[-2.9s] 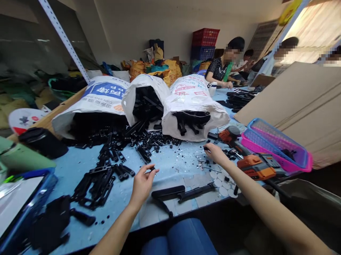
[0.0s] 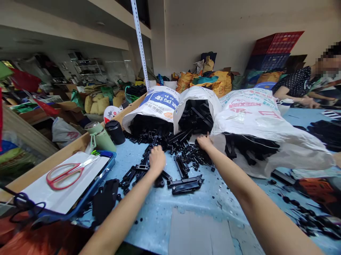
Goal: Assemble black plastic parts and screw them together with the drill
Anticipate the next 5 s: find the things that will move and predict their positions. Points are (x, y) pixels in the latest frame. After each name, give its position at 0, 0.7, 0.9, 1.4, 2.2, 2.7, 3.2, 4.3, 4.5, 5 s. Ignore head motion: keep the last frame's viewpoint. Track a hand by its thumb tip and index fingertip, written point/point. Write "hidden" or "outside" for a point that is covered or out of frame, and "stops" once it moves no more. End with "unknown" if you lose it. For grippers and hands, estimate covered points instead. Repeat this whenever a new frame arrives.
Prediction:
flat black plastic bar: hidden (203, 219) (202, 209) (215, 241) (217, 248) (208, 242) (209, 231) (196, 228) (193, 228) (192, 232)
short black ball-end link: hidden hidden hidden (199, 224) (207, 238) hidden hidden hidden hidden hidden
black forked plastic arm: hidden hidden hidden hidden hidden hidden hidden (221, 227) outside (223, 254)
left hand: (165, 154)/(163, 150) (150, 151)/(146, 151) (148, 151)/(144, 148) (201, 239)/(200, 216) (208, 253)/(211, 230) (198, 240)/(208, 225) (200, 232)/(210, 224) unknown
right hand: (195, 141)/(194, 139) (208, 235)/(202, 211) (203, 221)/(199, 203) (216, 237)/(209, 213) outside/(214, 225) (220, 185)/(218, 178) (233, 158)/(236, 157) outside/(251, 250) outside outside

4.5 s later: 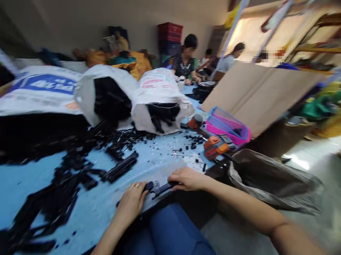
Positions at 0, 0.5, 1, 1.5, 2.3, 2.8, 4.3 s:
flat black plastic bar: (137, 193) (136, 196) (139, 194) (144, 189) (144, 189) (144, 188) (141, 194)
black forked plastic arm: (166, 188) (163, 190) (164, 185) (172, 182) (172, 182) (169, 182) (176, 176)
left hand: (146, 190)/(148, 183) (158, 200)/(148, 186) (161, 188)/(152, 176) (150, 142)/(152, 142) (121, 192)/(124, 194) (123, 193)/(124, 188) (141, 208)/(140, 212)
right hand: (171, 191)/(169, 182) (163, 192)/(165, 186) (166, 187)/(168, 181) (184, 141)/(183, 139) (157, 178)/(156, 179) (161, 188)/(153, 179) (130, 210)/(119, 203)

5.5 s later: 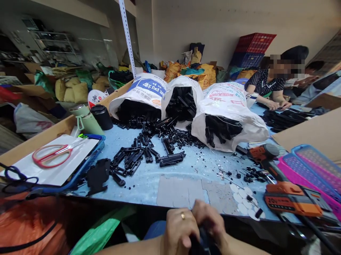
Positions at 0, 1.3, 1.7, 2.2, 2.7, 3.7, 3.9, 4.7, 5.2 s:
flat black plastic bar: (202, 242) (172, 159) stops
flat black plastic bar: hidden (167, 131) (200, 184) (190, 186) (186, 178) (177, 189) (173, 187) (169, 190) (165, 190)
short black ball-end link: hidden (173, 181) (175, 167) (175, 178) (177, 175) hidden hidden hidden hidden
black forked plastic arm: hidden hidden hidden hidden hidden hidden (210, 134) (194, 204) (191, 196)
left hand: (183, 246)/(200, 240) (171, 185)/(175, 175) (174, 170)/(177, 162) (178, 178)/(179, 169) (175, 178)/(179, 168) (182, 193)/(191, 185) (179, 188)/(188, 184) (187, 202)/(186, 186) (184, 203)/(181, 190)
right hand: (217, 230)/(196, 226) (169, 138)/(169, 129) (206, 188)/(203, 179) (185, 174)/(181, 165) (186, 181)/(181, 168) (206, 136)/(212, 134) (211, 142)/(214, 139) (195, 209)/(198, 205) (191, 200)/(194, 195)

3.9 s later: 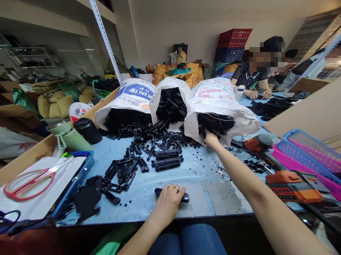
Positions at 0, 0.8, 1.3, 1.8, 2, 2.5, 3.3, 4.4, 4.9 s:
flat black plastic bar: (172, 195) (168, 200) (163, 201) (180, 195) (180, 195) (180, 195) (179, 196) (181, 195) (185, 196)
short black ball-end link: hidden hidden hidden (175, 207) (175, 207) (175, 207) (175, 207) (176, 207) (183, 208)
black forked plastic arm: (203, 132) (194, 212) (190, 204) (206, 202) (207, 200) (207, 200) (207, 200) (208, 199) (205, 201)
left hand: (177, 196)/(186, 190) (187, 211)/(185, 193) (184, 212)/(180, 198) (174, 141)/(173, 139) (174, 140)/(172, 140) (158, 185)/(161, 185) (162, 191)/(166, 195) (165, 198)/(169, 192) (188, 203)/(180, 195)
right hand: (205, 140)/(208, 137) (197, 216)/(200, 210) (191, 207)/(194, 201) (205, 197)/(203, 190) (199, 158)/(198, 155) (197, 161)/(199, 160) (200, 192)/(198, 197) (200, 204)/(192, 193) (203, 207)/(209, 198)

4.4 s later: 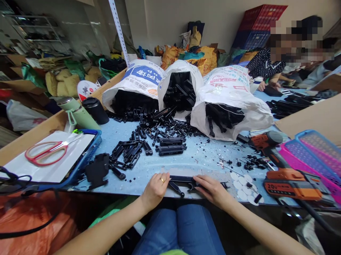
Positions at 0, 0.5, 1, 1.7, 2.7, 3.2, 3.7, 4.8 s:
flat black plastic bar: (182, 179) (186, 180) (193, 201) (169, 157) stops
short black ball-end link: (176, 188) (183, 191) hidden hidden hidden hidden hidden hidden
flat black plastic bar: hidden hidden hidden hidden (198, 179) (198, 179) (198, 179) (183, 182)
left hand: (168, 179)/(172, 175) (189, 186)/(182, 179) (173, 203)/(187, 184) (139, 142)/(142, 136) (171, 179)/(174, 171) (168, 182)/(172, 173) (165, 181)/(169, 172) (172, 174)/(175, 163)
right hand: (200, 189)/(193, 178) (202, 192)/(208, 185) (195, 181)/(184, 168) (188, 127)/(185, 123) unknown

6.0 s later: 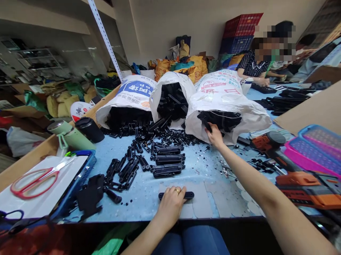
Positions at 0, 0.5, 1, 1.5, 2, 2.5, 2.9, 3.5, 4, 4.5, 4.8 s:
flat black plastic bar: (176, 196) (175, 195) (174, 198) (188, 193) (188, 193) (188, 193) (188, 193) (188, 193) (190, 192) (187, 192) (183, 195)
black forked plastic arm: (206, 124) (202, 206) (198, 205) (211, 203) (218, 203) (218, 203) (218, 203) (216, 204) (215, 201) (213, 202) (207, 203)
left hand: (184, 200)/(187, 189) (194, 208)/(194, 193) (195, 212)/(191, 196) (212, 149)/(214, 145) (192, 167)/(194, 164) (167, 186)/(167, 181) (169, 190)/(172, 185) (171, 196)/(176, 191) (195, 210)/(190, 206) (183, 207)/(179, 214) (182, 207)/(179, 212)
right hand: (208, 131)/(209, 125) (207, 214)/(210, 208) (205, 208)/(206, 203) (218, 202)/(215, 195) (230, 157)/(236, 151) (213, 151)/(212, 146) (208, 170)/(209, 167) (206, 204)/(201, 194) (208, 209)/(201, 193) (182, 184)/(183, 182) (171, 193)/(177, 196)

